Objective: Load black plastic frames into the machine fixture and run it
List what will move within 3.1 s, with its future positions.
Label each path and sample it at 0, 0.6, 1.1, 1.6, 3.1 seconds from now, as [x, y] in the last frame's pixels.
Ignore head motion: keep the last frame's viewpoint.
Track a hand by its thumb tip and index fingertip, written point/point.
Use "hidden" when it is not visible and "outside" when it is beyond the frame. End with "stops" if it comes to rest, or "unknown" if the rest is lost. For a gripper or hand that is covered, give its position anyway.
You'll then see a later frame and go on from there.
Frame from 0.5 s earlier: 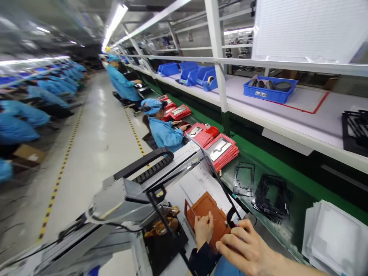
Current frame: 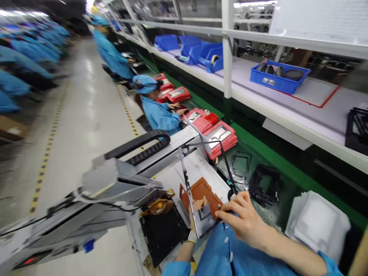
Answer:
black plastic frame: [206, 175] [240, 170] [276, 168] [287, 158] [267, 153]
black plastic frame: [240, 169] [240, 169] [240, 169] [240, 169] [202, 203]
orange hinged fixture lid: [187, 203] [188, 204] [190, 204] [188, 208] [179, 212]
right hand: [228, 214]/[215, 216] [233, 206]/[231, 200] [264, 177]/[264, 177] [276, 168]/[276, 165] [215, 220]/[214, 221]

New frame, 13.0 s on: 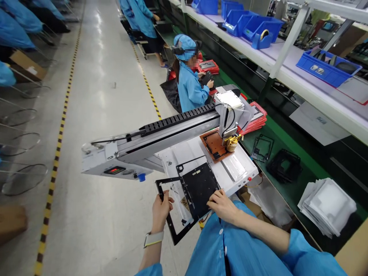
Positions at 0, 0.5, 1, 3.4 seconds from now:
black plastic frame: [201, 189] [198, 186] [232, 169] [296, 143]
black hinged fixture lid: [174, 209] [178, 203] [181, 198] [186, 193]
right hand: [209, 206]/[208, 206] [220, 213]/[217, 211] [249, 192]/[242, 191] [256, 163]/[254, 162]

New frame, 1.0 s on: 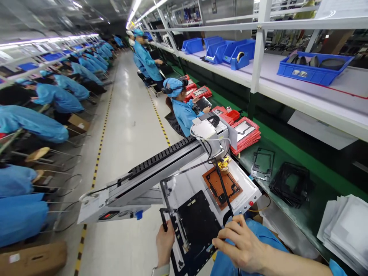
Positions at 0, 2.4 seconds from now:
black plastic frame: [198, 215] [299, 153]
black hinged fixture lid: [172, 239] [177, 232]
left hand: [171, 219]/[173, 223] [181, 239]/[182, 248]
right hand: [222, 244]/[213, 243] [257, 182]/[256, 181]

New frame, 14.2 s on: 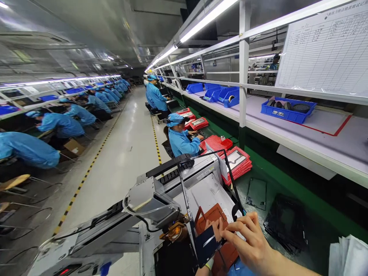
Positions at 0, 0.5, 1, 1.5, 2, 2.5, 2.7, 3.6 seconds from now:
black plastic frame: [208, 203] [229, 191] [248, 181] [299, 194] [291, 182] stops
black plastic frame: [256, 193] [256, 193] [256, 193] [256, 193] [257, 191] [251, 197] [232, 214] [217, 227]
right hand: [235, 236]/[222, 235] [233, 228]/[227, 226] [237, 217]/[237, 212] [293, 199]/[292, 198] [260, 207]/[259, 205] [252, 215]/[249, 213] [241, 239]/[237, 238] [235, 265]/[232, 259]

